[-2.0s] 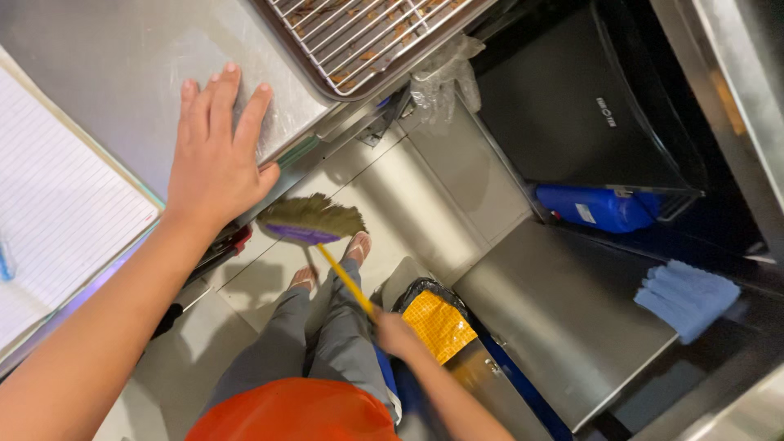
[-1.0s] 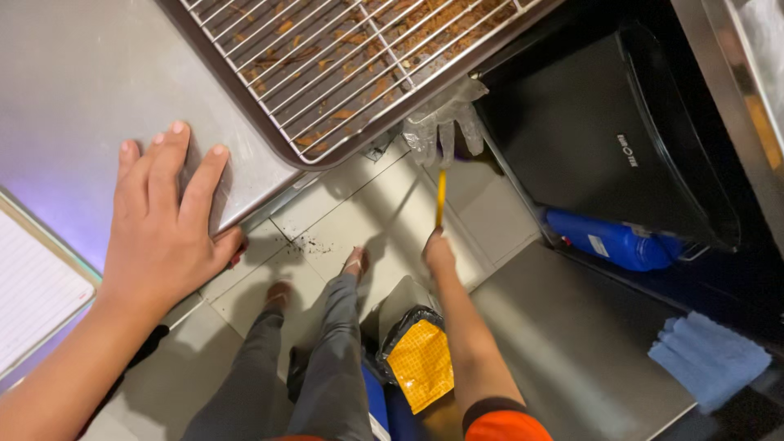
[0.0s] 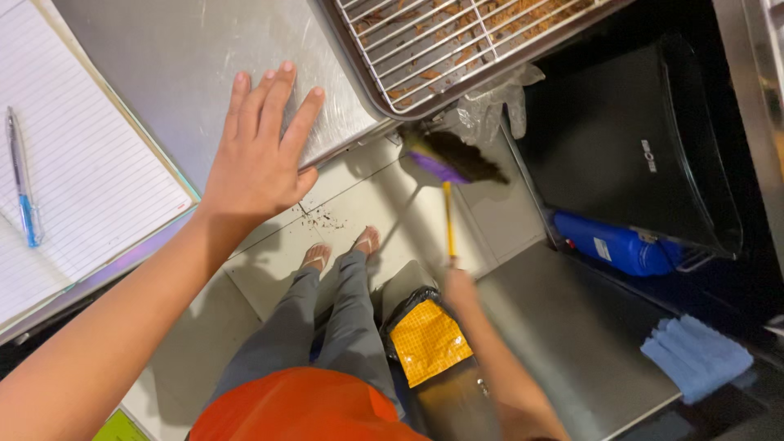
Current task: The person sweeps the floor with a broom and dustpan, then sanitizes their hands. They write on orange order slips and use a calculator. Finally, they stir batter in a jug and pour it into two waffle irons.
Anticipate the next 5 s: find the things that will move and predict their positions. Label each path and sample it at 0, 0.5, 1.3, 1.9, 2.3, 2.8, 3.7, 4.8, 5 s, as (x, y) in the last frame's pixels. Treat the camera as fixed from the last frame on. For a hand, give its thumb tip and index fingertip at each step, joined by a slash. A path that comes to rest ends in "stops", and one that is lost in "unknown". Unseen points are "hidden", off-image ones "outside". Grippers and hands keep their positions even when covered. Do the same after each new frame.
broom with yellow and purple handle: (447, 196) (308, 269) (437, 205) (392, 247) (509, 250) (490, 198) (508, 222) (477, 219) (499, 230)
left hand: (309, 169)/(315, 93) (308, 170)/(317, 97) (311, 172)/(319, 98) (315, 172)/(322, 98) (316, 171)/(318, 94) (317, 173)/(310, 91) (312, 12)/outside (380, 42)/(405, 17) (429, 80)/(446, 73)
right hand: (448, 272)/(448, 260) (347, 321)/(345, 315) (424, 258)/(429, 247) (430, 357)/(432, 328) (477, 338)/(477, 324) (474, 284)/(475, 290) (486, 264)/(479, 258) (447, 289)/(445, 294) (462, 258)/(453, 276)

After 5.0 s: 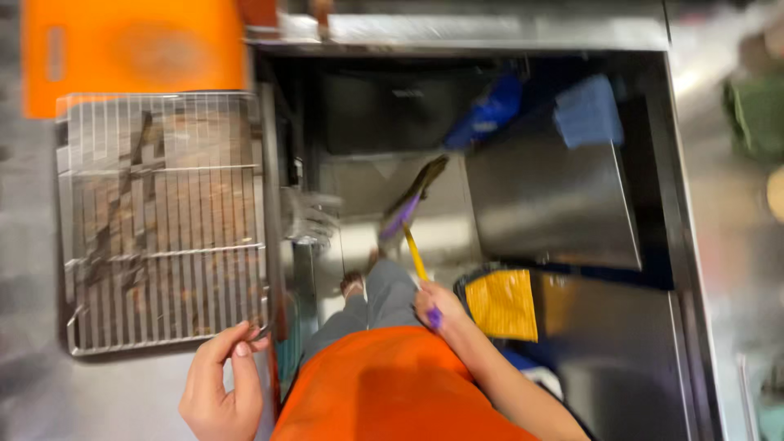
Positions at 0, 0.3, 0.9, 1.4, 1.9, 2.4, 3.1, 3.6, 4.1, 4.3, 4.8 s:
broom with yellow and purple handle: (410, 240) (389, 213) (493, 179) (501, 193) (514, 216) (477, 253) (433, 406) (433, 354) (468, 336) (452, 348) (482, 435)
left hand: (239, 342)/(240, 328) (285, 273)/(290, 263) (333, 213)/(337, 211) (471, 166)/(481, 169) (613, 191)/(623, 199) (604, 230)/(603, 237) (516, 234)/(514, 241) (500, 253)/(497, 257) (552, 306)/(546, 306) (573, 312)/(566, 313) (569, 345)/(563, 347)
right hand: (419, 279)/(430, 293) (406, 269)/(412, 273) (483, 220)/(486, 222) (480, 246)/(478, 252) (468, 234)/(469, 237) (431, 256)/(432, 258) (404, 378)/(404, 379) (405, 321)/(408, 316) (417, 312)/(421, 306) (411, 309)/(416, 306) (444, 390)/(441, 384)

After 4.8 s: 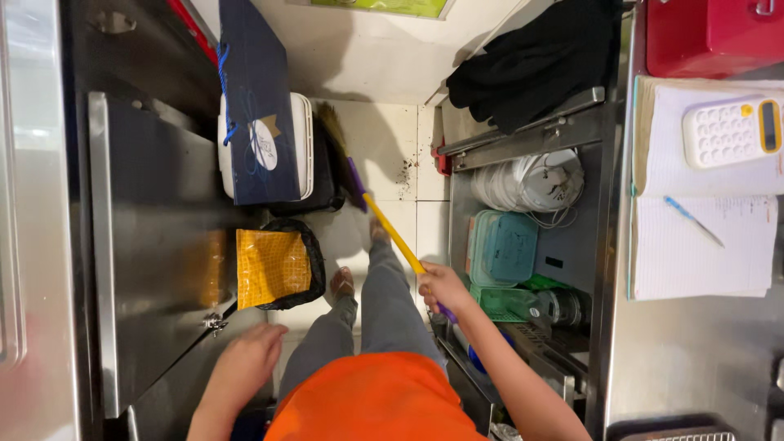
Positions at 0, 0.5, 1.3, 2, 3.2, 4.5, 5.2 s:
broom with yellow and purple handle: (371, 203) (413, 171) (443, 169) (443, 291) (446, 164) (367, 132) (378, 105)
navy blue paper gift bag: (257, 116) (257, 116) (257, 116) (257, 116) (257, 116) (257, 116) (254, 78)
left hand: (279, 341)/(282, 332) (264, 324)/(265, 317) (291, 303)/(289, 292) (290, 259)/(292, 254) (272, 243)/(275, 239) (277, 255)/(281, 253) (246, 87)/(235, 84)
right hand: (419, 277)/(413, 273) (476, 231)/(469, 220) (480, 205)/(476, 203) (502, 338)/(488, 325) (459, 204)/(461, 190) (423, 150)/(415, 140) (458, 87)/(437, 83)

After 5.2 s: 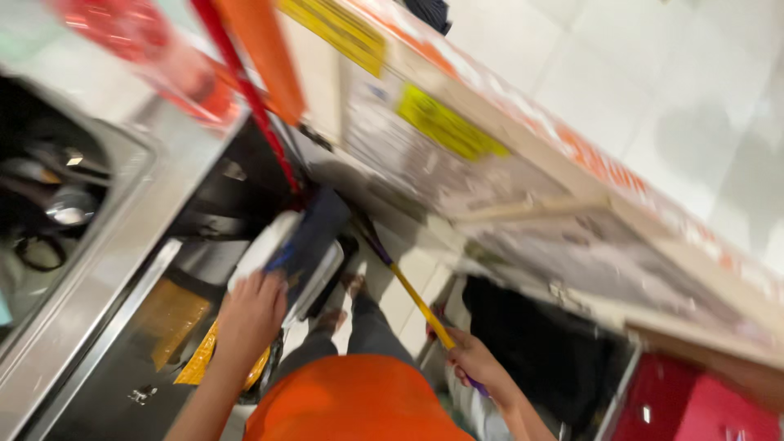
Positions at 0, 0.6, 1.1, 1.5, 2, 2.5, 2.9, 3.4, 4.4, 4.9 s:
broom with yellow and purple handle: (398, 273) (379, 217) (332, 205) (314, 200) (329, 170) (424, 261) stops
navy blue paper gift bag: (304, 245) (272, 281) (271, 297) (266, 287) (272, 275) (276, 271) (294, 252) (269, 277) stops
left hand: (282, 293)/(275, 286) (239, 317)/(242, 314) (243, 327)/(250, 305) (257, 304)/(265, 284) (272, 271)/(275, 255) (274, 265)/(275, 246) (280, 267)/(266, 236) (436, 371)/(458, 326) unknown
right hand: (450, 356)/(439, 331) (359, 175)/(349, 198) (280, 201)/(279, 200) (255, 203)/(255, 197) (303, 195)/(303, 170) (329, 211)/(329, 191) (427, 295)/(426, 286) (478, 355)/(462, 306) (515, 393)/(485, 368) (489, 354)/(460, 338)

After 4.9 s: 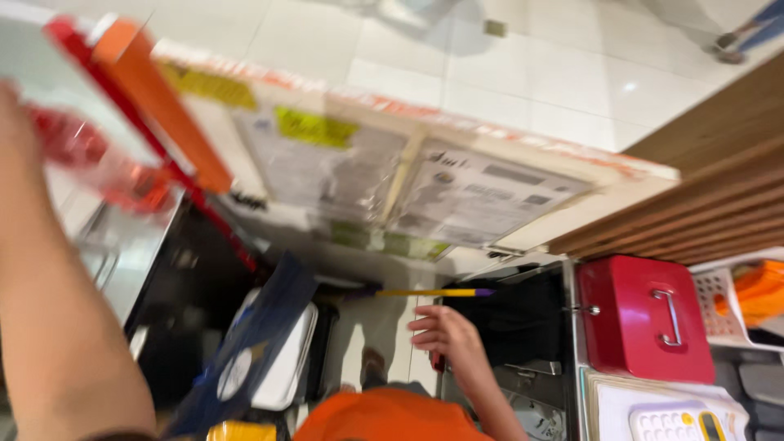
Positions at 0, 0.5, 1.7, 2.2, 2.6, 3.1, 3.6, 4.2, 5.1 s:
left hand: (68, 127)/(78, 128) (230, 235)/(239, 218) (158, 301)/(185, 246) (408, 345)/(392, 331) (412, 245)/(382, 242) (311, 260)/(337, 268) (174, 211)/(120, 158) outside (88, 194)/(90, 186)
right hand: (445, 309)/(420, 310) (347, 264)/(322, 268) (163, 336)/(156, 276) (339, 338)/(311, 340) (387, 239)/(333, 245) (318, 331)/(316, 326) (177, 238)/(141, 191) (213, 150)/(211, 193) (112, 182)/(95, 201)

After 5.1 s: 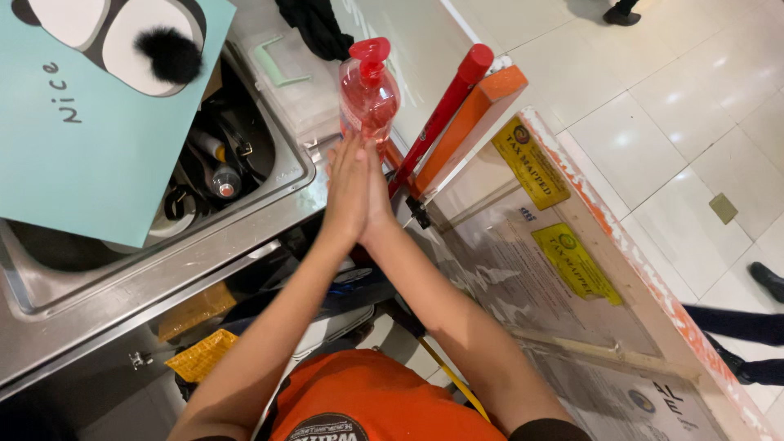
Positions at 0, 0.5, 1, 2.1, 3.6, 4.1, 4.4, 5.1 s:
white paper tissue: hidden hidden hidden hidden hidden (378, 243) (413, 377) outside
clear plastic box lid with green handle: (294, 80) (294, 80) (294, 80) (294, 80) (298, 58) (281, 79) (281, 79) hidden
left hand: (342, 137)/(342, 125) (314, 90)/(305, 58) unknown
right hand: (365, 145)/(338, 140) (304, 87)/(280, 81) (288, 81)/(265, 72) (335, 179)/(324, 167) (375, 240)/(363, 235) (398, 234)/(383, 188) outside/(420, 347) outside

